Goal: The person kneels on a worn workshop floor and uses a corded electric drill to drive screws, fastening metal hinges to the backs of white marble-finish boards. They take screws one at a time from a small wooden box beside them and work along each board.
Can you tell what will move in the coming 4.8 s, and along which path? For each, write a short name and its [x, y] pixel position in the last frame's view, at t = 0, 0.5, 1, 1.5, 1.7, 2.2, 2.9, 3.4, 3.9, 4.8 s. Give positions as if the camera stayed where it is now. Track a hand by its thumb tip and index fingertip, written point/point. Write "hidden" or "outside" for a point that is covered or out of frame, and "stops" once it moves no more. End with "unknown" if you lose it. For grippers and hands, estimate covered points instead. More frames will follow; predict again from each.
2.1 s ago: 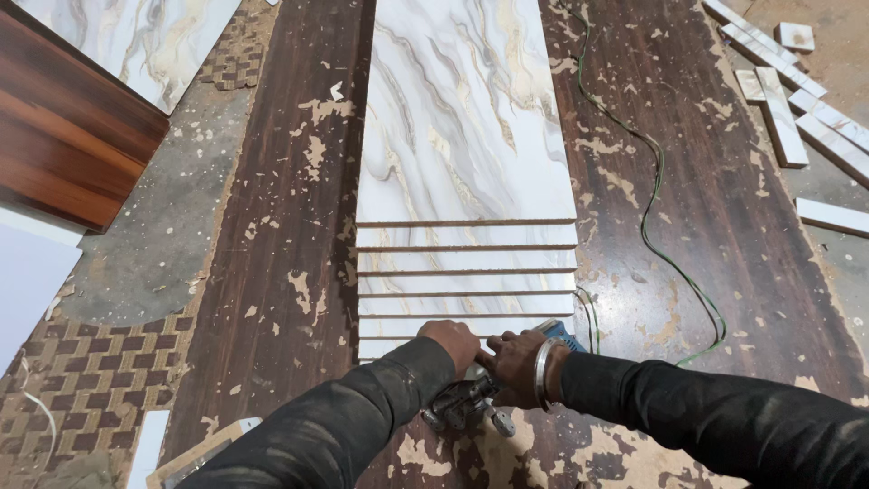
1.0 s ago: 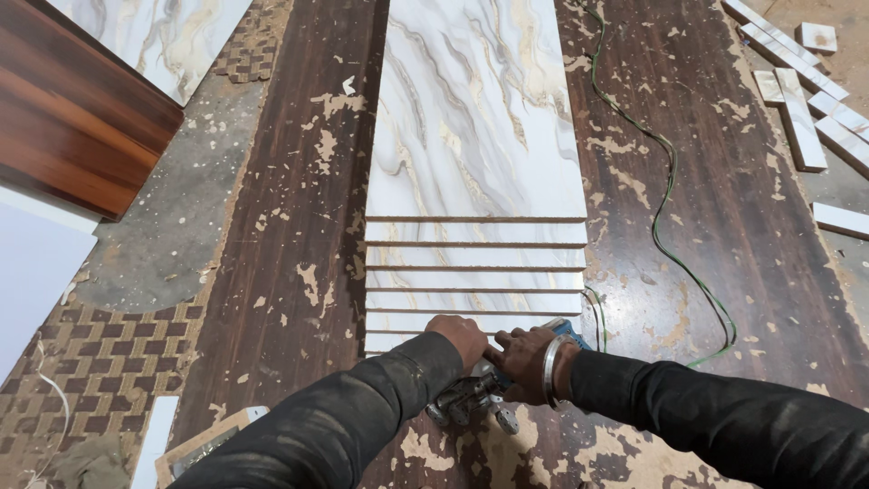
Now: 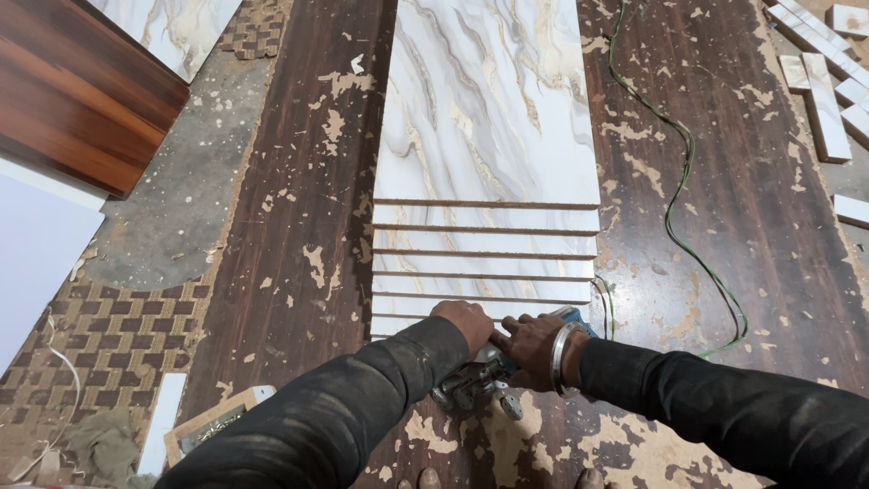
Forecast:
blue corded electric drill: [574, 321] [574, 321] [574, 321] [574, 321] [574, 321] [548, 351] [556, 395] [556, 401] [566, 403] [651, 424]
left hand: [467, 345]/[474, 335] [469, 333]/[471, 329] [462, 336]/[471, 331] [470, 333]/[479, 327] [481, 320]/[474, 321] [436, 342]/[444, 338] [435, 348]/[441, 351] [437, 352]/[444, 354] [441, 345]/[450, 343] [529, 410]/[516, 408]
right hand: [516, 383]/[494, 330] [514, 384]/[491, 323] [514, 382]/[490, 320] [516, 382]/[491, 316] [512, 379]/[495, 303] [569, 383]/[588, 332] [575, 432]/[575, 396] [572, 439]/[578, 403] [582, 446]/[588, 397] [654, 467]/[656, 423]

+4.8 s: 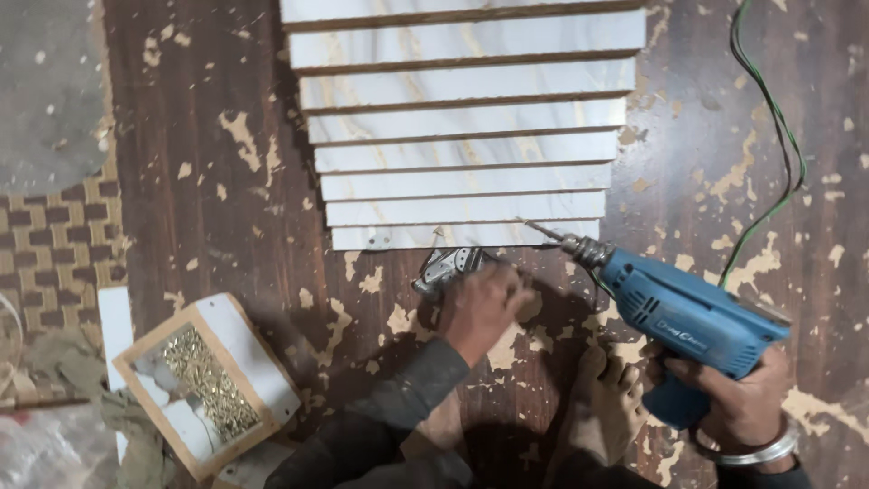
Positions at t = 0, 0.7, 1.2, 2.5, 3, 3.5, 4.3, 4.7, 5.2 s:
blue corded electric drill: [686, 319] [736, 283] [740, 294] [736, 294] [733, 293] [725, 290] [752, 313] [738, 319] [727, 322]
metal hinge: hidden [526, 195] [541, 213] [564, 212] [563, 212] [564, 211] hidden hidden [564, 206]
left hand: [528, 294]/[513, 292] [523, 204]/[519, 194] [541, 227]/[533, 213] [550, 222]/[548, 216] [548, 222]/[547, 214] [550, 222]/[546, 218] [572, 232]/[567, 214] [575, 217]/[574, 215] [538, 195]/[546, 202]
right hand: [678, 361]/[686, 309] [722, 321]/[726, 283] [733, 341]/[739, 303] [753, 347]/[781, 268] [748, 338]/[772, 264] [754, 346]/[768, 266] [759, 363]/[789, 315] [759, 364]/[787, 310] [734, 379]/[778, 325]

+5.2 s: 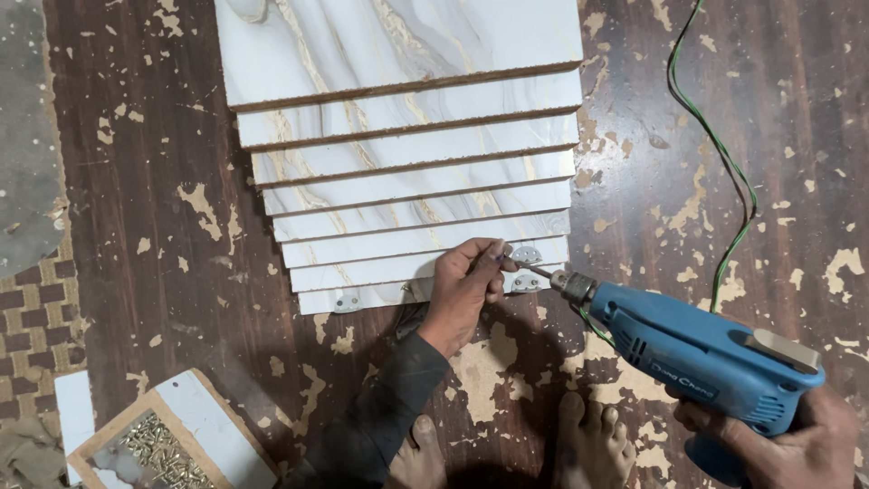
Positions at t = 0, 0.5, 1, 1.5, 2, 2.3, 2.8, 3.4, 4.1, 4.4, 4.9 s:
blue corded electric drill: [699, 359] [694, 364] [687, 372] [733, 347] [717, 332] [713, 330] [697, 329] [680, 327] [672, 322] [657, 310] [628, 270]
left hand: [499, 248]/[509, 252] [503, 260]/[516, 269] [508, 266]/[518, 277] [537, 292]/[522, 294] [524, 274]/[514, 259] [510, 269]/[507, 257] [517, 271]/[510, 262] [517, 271]/[513, 259] [517, 273]/[515, 257] [516, 269]/[515, 259] [506, 266]/[515, 257]
right hand: [711, 419]/[748, 359] [698, 412]/[726, 354] [704, 412]/[722, 345] [741, 375]/[760, 329] [728, 369]/[749, 311] [718, 366]/[745, 298] [703, 365]/[729, 293] [688, 368]/[715, 296] [678, 361]/[706, 289] [659, 354]/[684, 275] [640, 323]/[626, 235]

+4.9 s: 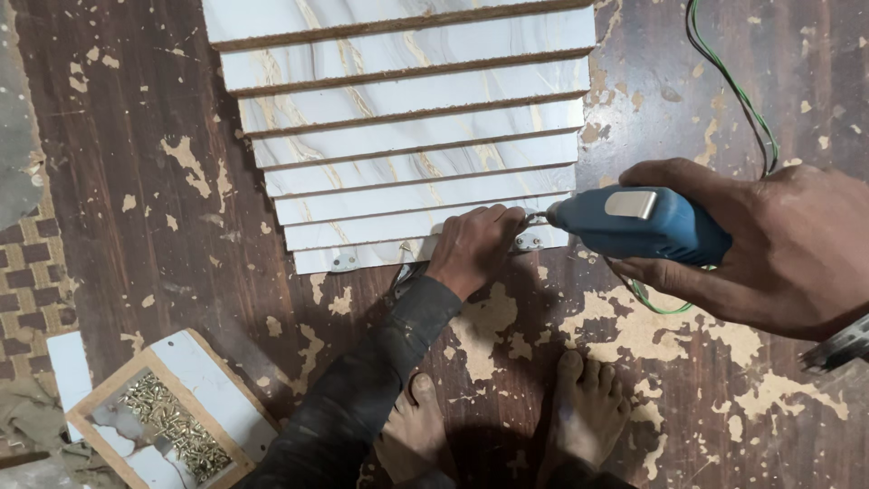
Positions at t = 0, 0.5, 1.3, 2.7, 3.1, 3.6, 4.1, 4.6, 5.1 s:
blue corded electric drill: [638, 224] [641, 220] [601, 249] [666, 255] [683, 259] [658, 258] [627, 249] [660, 260] [655, 259]
left hand: [509, 225]/[518, 215] [509, 226]/[515, 215] [513, 230]/[517, 222] [485, 198]/[500, 203] [485, 199]/[497, 209] [499, 198]/[511, 216] [512, 218]/[530, 219] [481, 204]/[498, 195] [484, 204]/[498, 203]
right hand: [648, 278]/[637, 188] [643, 270]/[635, 179] [625, 293]/[602, 212] [686, 311]/[685, 213] [691, 319]/[690, 216] [681, 323]/[663, 205] [654, 312]/[642, 203] [672, 314]/[674, 210] [670, 313]/[677, 210]

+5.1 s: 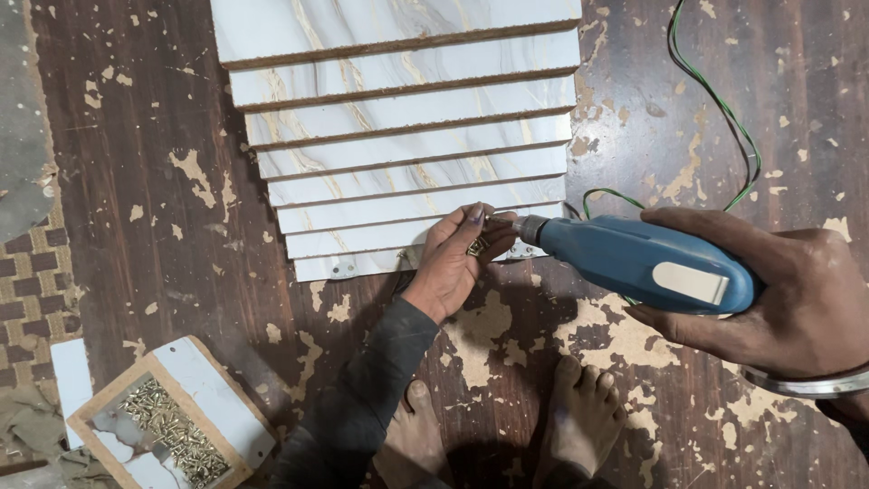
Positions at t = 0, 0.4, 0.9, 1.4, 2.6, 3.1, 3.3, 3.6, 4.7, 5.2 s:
blue corded electric drill: [638, 262] [653, 268] [645, 266] [634, 271] [616, 247] [561, 242] [556, 249] [573, 245] [514, 265] [499, 272]
handful of brass screws: [477, 247] [470, 248] [461, 248] hidden hidden [457, 234] hidden hidden hidden hidden
left hand: [478, 213]/[491, 212] [489, 243]/[497, 249] [459, 207]/[471, 217] [471, 203]/[486, 219] [497, 248]/[522, 226] [457, 214]/[479, 206] [463, 217]/[479, 209] [461, 208]/[478, 212] [370, 217]/[402, 226] [357, 223]/[387, 233]
right hand: [653, 314]/[658, 216] [664, 318]/[672, 217] [657, 321]/[661, 218] [647, 320]/[654, 221] [624, 303]/[632, 210] [573, 282]/[574, 208] [576, 268]/[564, 215] [590, 282]/[565, 210] [527, 312]/[533, 216] [519, 320]/[517, 225]

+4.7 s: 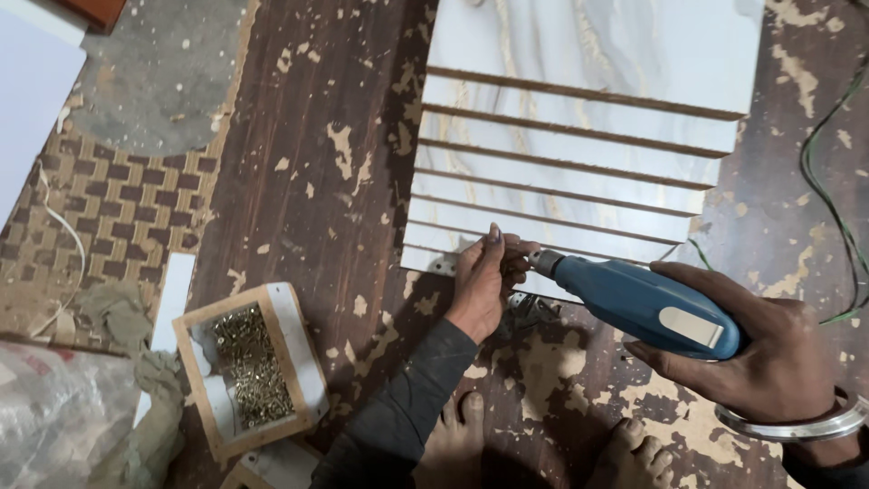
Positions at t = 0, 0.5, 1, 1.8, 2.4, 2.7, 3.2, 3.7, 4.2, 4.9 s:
blue corded electric drill: [641, 306] [624, 308] [613, 308] [625, 302] [601, 278] [567, 270] [558, 265] [539, 217] [505, 213] [486, 235]
left hand: [494, 227]/[515, 244] [482, 229]/[499, 246] [474, 233]/[488, 252] [460, 301]/[493, 291] [445, 250]/[438, 242] [443, 249]/[438, 241] [445, 250]/[442, 239] [438, 250]/[450, 241] [439, 256]/[444, 236] [441, 252]/[444, 234]
right hand: [647, 351]/[670, 267] [638, 355]/[650, 271] [629, 358]/[631, 270] [639, 352]/[650, 264] [605, 317]/[621, 238] [575, 310]/[581, 228] [564, 305]/[576, 228] [541, 262]/[534, 189] [530, 248]/[513, 179] [505, 256]/[475, 200]

